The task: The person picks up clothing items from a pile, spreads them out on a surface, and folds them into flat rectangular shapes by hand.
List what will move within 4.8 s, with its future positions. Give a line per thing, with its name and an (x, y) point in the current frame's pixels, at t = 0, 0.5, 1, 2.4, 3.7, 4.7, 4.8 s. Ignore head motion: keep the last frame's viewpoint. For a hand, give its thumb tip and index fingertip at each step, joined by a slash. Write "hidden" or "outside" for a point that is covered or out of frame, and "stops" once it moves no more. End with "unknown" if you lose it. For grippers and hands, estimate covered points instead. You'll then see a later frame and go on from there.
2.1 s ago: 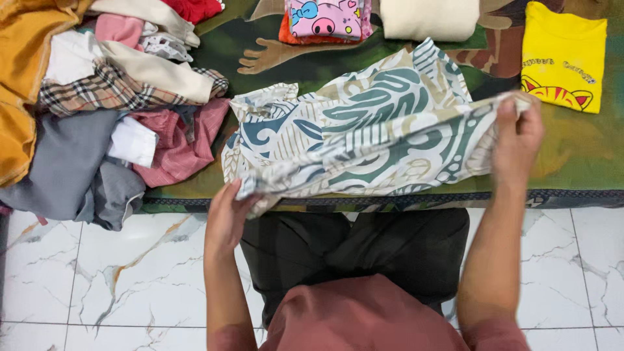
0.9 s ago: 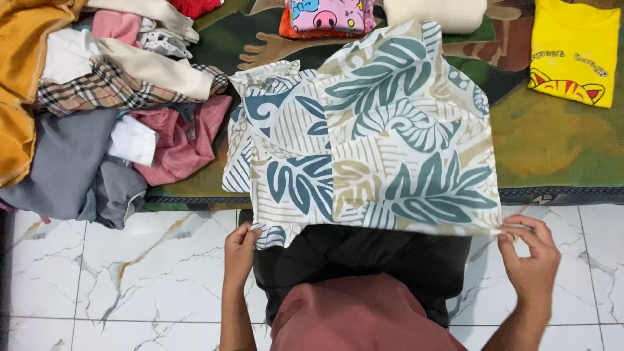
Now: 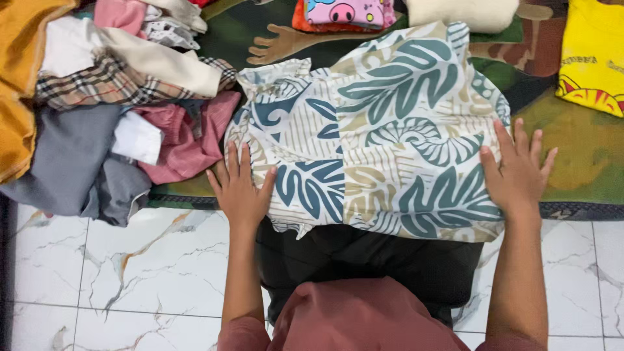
white leaf-print dress: (371, 141) (378, 138) (387, 139) (382, 129) (377, 135) (378, 139) (384, 130)
left hand: (276, 169)/(245, 142) (329, 156)/(323, 126) (286, 134)/(263, 114) (287, 70)/(273, 77) (271, 230)/(281, 237) (221, 194)/(232, 187) (218, 172)/(229, 166)
right hand: (483, 149)/(497, 122) (338, 198)/(340, 156) (508, 113)/(511, 98) outside/(493, 16) (553, 206)/(546, 200) (527, 118)/(539, 94) (557, 127)/(580, 96)

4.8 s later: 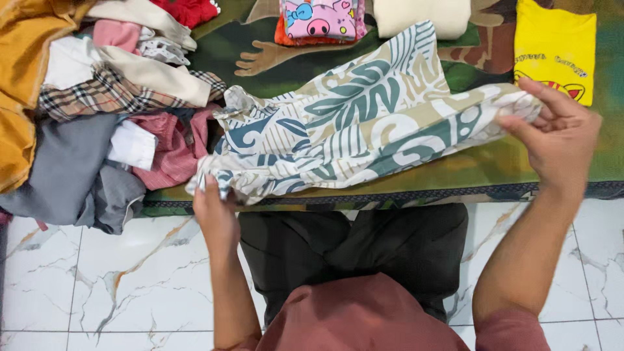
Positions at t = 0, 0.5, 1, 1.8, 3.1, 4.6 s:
white leaf-print dress: (361, 127) (387, 78) (379, 72) (353, 121) (355, 133) (352, 151)
left hand: (210, 176)/(221, 171) (269, 134)/(234, 90) (265, 57)/(256, 36) (267, 206)/(260, 208) (306, 173)/(304, 154) (266, 111)/(260, 103)
right hand: (505, 114)/(520, 87) (574, 78)/(590, 82) (521, 34)/(515, 40) (475, 216)/(473, 203) (396, 184)/(399, 160) (425, 76)/(433, 73)

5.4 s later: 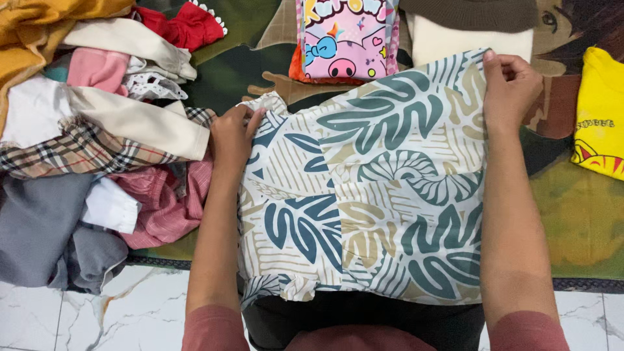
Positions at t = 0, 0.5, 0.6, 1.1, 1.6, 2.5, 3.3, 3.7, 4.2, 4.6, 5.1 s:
white leaf-print dress: (366, 185) (374, 188) (374, 184) (365, 183) (370, 211) (361, 197) (349, 188) (371, 188) (364, 187) (360, 198) (357, 190)
left hand: (263, 110)/(251, 114) (317, 244)/(300, 208) (278, 247)/(257, 215) (266, 278)/(271, 261) (246, 308)/(253, 295) (227, 236)/(199, 234) (311, 243)/(281, 208) (232, 234)/(201, 212) (287, 244)/(244, 222) (268, 266)/(247, 244) (295, 249)/(275, 218)
right hand: (490, 54)/(490, 61) (367, 255)/(368, 217) (419, 239)/(429, 201) (436, 282)/(448, 262) (528, 304)/(520, 302) (505, 181)/(504, 176) (436, 210)/(449, 175) (456, 201)/(471, 169) (264, 247)/(249, 215) (315, 256)/(306, 217) (403, 226)/(418, 186)

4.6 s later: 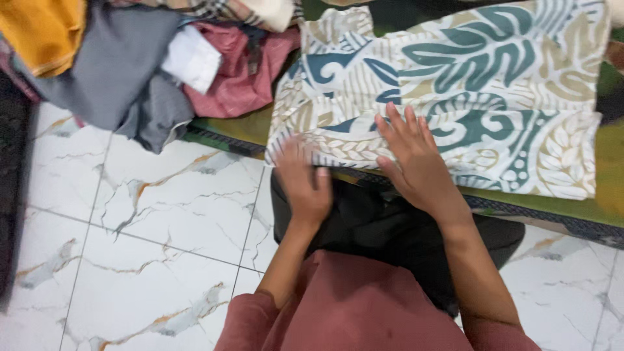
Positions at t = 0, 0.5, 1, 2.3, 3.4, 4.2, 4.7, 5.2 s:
white leaf-print dress: (439, 102) (423, 113) (435, 107) (420, 115) (422, 127) (425, 142) (420, 153) (422, 153)
left hand: (326, 165)/(311, 139) (348, 161)/(337, 126) (287, 171)/(276, 162) (386, 171)/(382, 131) (368, 139)/(358, 69) (310, 115)/(314, 105) (321, 181)/(312, 162) (302, 74)/(293, 85)
right hand: (377, 157)/(378, 118) (457, 160)/(481, 122) (528, 178)/(574, 163) (445, 165)/(463, 124) (409, 111)/(407, 78) (571, 146)/(580, 137) (545, 199)/(540, 180) (468, 131)/(483, 100)

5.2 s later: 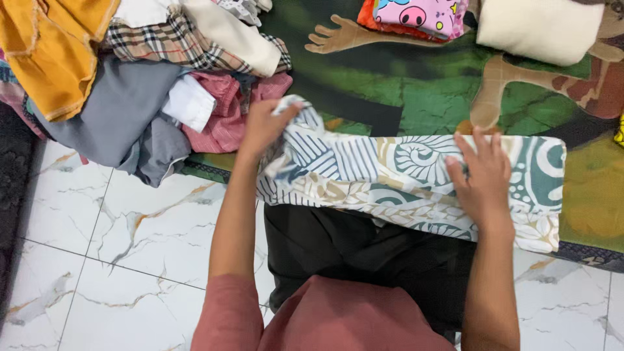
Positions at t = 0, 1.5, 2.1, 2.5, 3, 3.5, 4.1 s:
white leaf-print dress: (409, 180) (403, 184) (400, 179) (411, 178) (480, 184) (492, 186) (477, 187)
left hand: (298, 110)/(290, 119) (388, 175)/(375, 134) (248, 177)/(233, 167) (313, 188)/(302, 164) (458, 214)/(464, 158) (439, 205)/(445, 155) (416, 210)/(406, 155)
right hand: (450, 160)/(463, 132) (424, 178)/(438, 148) (439, 188)/(471, 156) (307, 201)/(316, 155) (498, 214)/(494, 201) (423, 189)/(446, 163) (547, 170)/(559, 161)

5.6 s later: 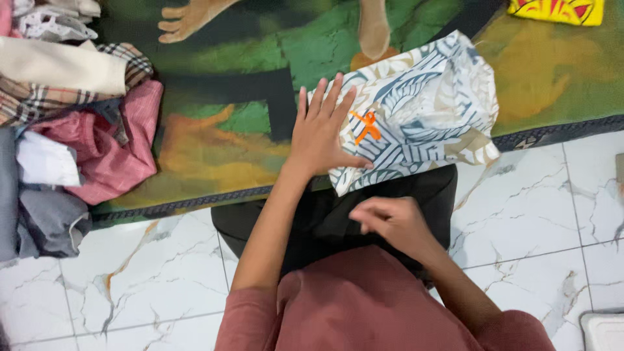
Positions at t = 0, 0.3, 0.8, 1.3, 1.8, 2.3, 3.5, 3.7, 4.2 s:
white leaf-print dress: (414, 115) (404, 107) (398, 115) (401, 111) (396, 94) (318, 105) (311, 99) (310, 97) (311, 102)
left hand: (369, 168)/(350, 89) (383, 147)/(357, 92) (370, 173)/(315, 106) (366, 111)/(353, 71) (337, 107)/(322, 102) (332, 151)/(308, 110) (340, 156)/(319, 120) (339, 156)/(320, 118) (342, 174)/(322, 126)
right hand: (357, 213)/(356, 209) (313, 161)/(307, 118) (447, 67)/(461, 31) (382, 105)/(401, 57) (424, 64)/(441, 60) (294, 170)/(263, 139) (317, 81)/(318, 73) (313, 69)/(311, 55) (348, 71)/(333, 36)

